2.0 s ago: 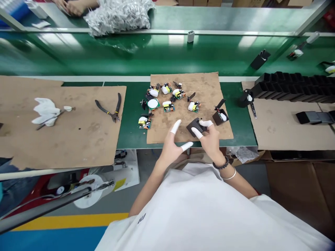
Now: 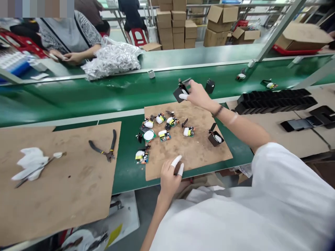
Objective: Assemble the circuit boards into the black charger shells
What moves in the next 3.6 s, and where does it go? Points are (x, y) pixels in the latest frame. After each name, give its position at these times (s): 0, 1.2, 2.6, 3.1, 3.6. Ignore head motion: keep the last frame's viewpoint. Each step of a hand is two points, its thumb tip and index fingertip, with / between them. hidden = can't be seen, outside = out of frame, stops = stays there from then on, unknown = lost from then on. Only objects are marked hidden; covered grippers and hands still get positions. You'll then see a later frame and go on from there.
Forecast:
black charger shell with circuit board: (181, 93) (172, 91) stops
black charger shell with circuit board: (215, 139) (215, 139) (247, 138) (243, 142) (238, 140)
right hand: (182, 99)/(184, 90) (238, 131)/(240, 115) (240, 133)/(230, 137) (227, 141)/(231, 137) (225, 137)/(226, 134)

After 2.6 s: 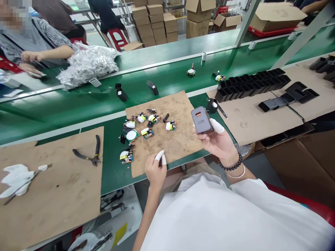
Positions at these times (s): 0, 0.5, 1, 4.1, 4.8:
black charger shell with circuit board: (202, 120) (197, 124) (197, 124) (65, 122) (65, 122)
circuit board with black plug cap: (219, 77) (219, 77) (219, 77) (165, 91) (170, 96)
bunch of empty black shells: hidden hidden hidden (215, 85) (231, 88)
left hand: (162, 155)/(163, 152) (162, 156)/(164, 152) (162, 156)/(164, 152) (164, 168)/(168, 163) (161, 157)/(162, 154)
right hand: (203, 118)/(197, 123) (192, 127)/(198, 123) (195, 124)/(195, 121) (165, 80)/(160, 81) (226, 92)/(239, 79)

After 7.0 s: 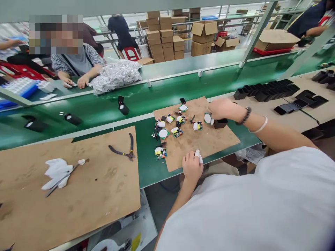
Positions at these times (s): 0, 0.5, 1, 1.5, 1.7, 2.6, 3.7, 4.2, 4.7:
circuit board with black plug cap: hidden (210, 137) (209, 137) (211, 139) (212, 139) (221, 138) stops
black charger shell: hidden hidden hidden hidden hidden (201, 135) (210, 143) stops
left hand: (196, 156)/(198, 151) (197, 158)/(199, 153) (206, 139)/(205, 131) (202, 121)/(203, 114) (210, 123)/(210, 114) (201, 136)/(198, 139) (220, 147)/(210, 133) (222, 146)/(216, 130) (221, 147)/(214, 131)

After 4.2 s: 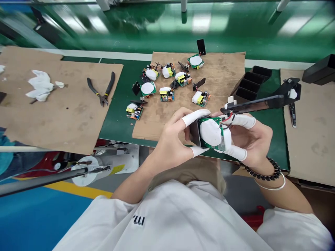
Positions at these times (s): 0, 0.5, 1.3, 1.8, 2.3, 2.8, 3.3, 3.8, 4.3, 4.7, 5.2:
circuit board with black plug cap: (212, 132) (207, 134) (200, 138) (196, 136) (204, 142) (201, 142) (202, 139) (207, 132) (210, 126) (214, 118) (209, 135)
black charger shell: (196, 132) (193, 133) (191, 136) (190, 134) (201, 142) (199, 142) (199, 139) (185, 134) (181, 133) (184, 129) (194, 132)
left hand: (209, 145)/(213, 114) (207, 146)/(209, 116) (206, 151)/(203, 120) (204, 149)/(200, 125) (209, 160)/(210, 137) (206, 157)/(211, 135) (207, 156)/(206, 136) (193, 145)/(192, 128) (188, 144)/(186, 124) (192, 142)/(189, 119) (202, 143)/(208, 112)
right hand: (213, 148)/(224, 121) (209, 148)/(217, 122) (203, 150)/(202, 124) (199, 146)/(195, 127) (211, 139)/(217, 98) (213, 132)/(206, 119) (202, 158)/(209, 111) unknown

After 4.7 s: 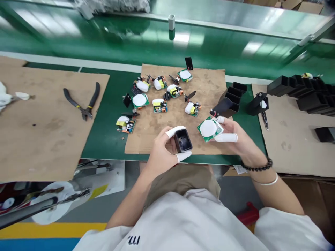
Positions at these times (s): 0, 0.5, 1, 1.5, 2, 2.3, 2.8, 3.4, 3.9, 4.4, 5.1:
circuit board with black plug cap: (209, 128) (210, 146) (214, 147) (211, 148) (210, 153) (206, 153) (202, 151) (190, 141) (189, 140) hidden hidden
black charger shell: (182, 140) (193, 143) (196, 144) (195, 145) (197, 150) (195, 151) (193, 148) (189, 140) (188, 140) (189, 136) (194, 135)
left hand: (190, 151)/(186, 130) (201, 153)/(205, 124) (203, 154)/(210, 127) (204, 153)/(212, 127) (209, 161)/(210, 133) (209, 163)/(208, 133) (207, 162)/(203, 131) (198, 153)/(193, 130) (195, 148)/(192, 128) (188, 144)/(189, 126) (170, 140)/(168, 126)
right hand: (210, 139)/(210, 127) (211, 160)/(216, 139) (214, 159)/(224, 140) (212, 158)/(218, 142) (213, 162)/(217, 149) (210, 161)/(212, 148) (207, 156)/(207, 144) (202, 149)/(204, 119) (200, 147)/(190, 138) (195, 142)/(189, 137) (197, 142)/(193, 137)

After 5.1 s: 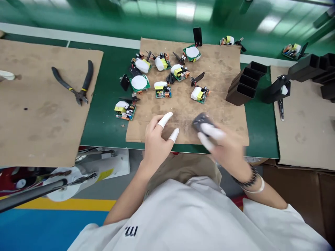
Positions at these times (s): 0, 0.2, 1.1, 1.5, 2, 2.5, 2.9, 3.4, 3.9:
black charger shell: (202, 125) (201, 127) (205, 127) (203, 127) (205, 127) (206, 128) (204, 129) (216, 128) (215, 125)
left hand: (175, 130)/(173, 114) (184, 135)/(184, 113) (175, 122)/(184, 105) (194, 133)/(200, 118) (195, 131)/(201, 119) (200, 132)/(202, 120) (197, 132)/(203, 120) (159, 35)/(167, 29) (174, 19)/outside
right hand: (205, 133)/(202, 127) (200, 133)/(196, 128) (202, 135)/(210, 114) (201, 129)/(200, 117) (202, 132)/(200, 117) (206, 129)/(199, 121) (205, 135)/(202, 127) (213, 131)/(210, 124) (214, 128)/(210, 121)

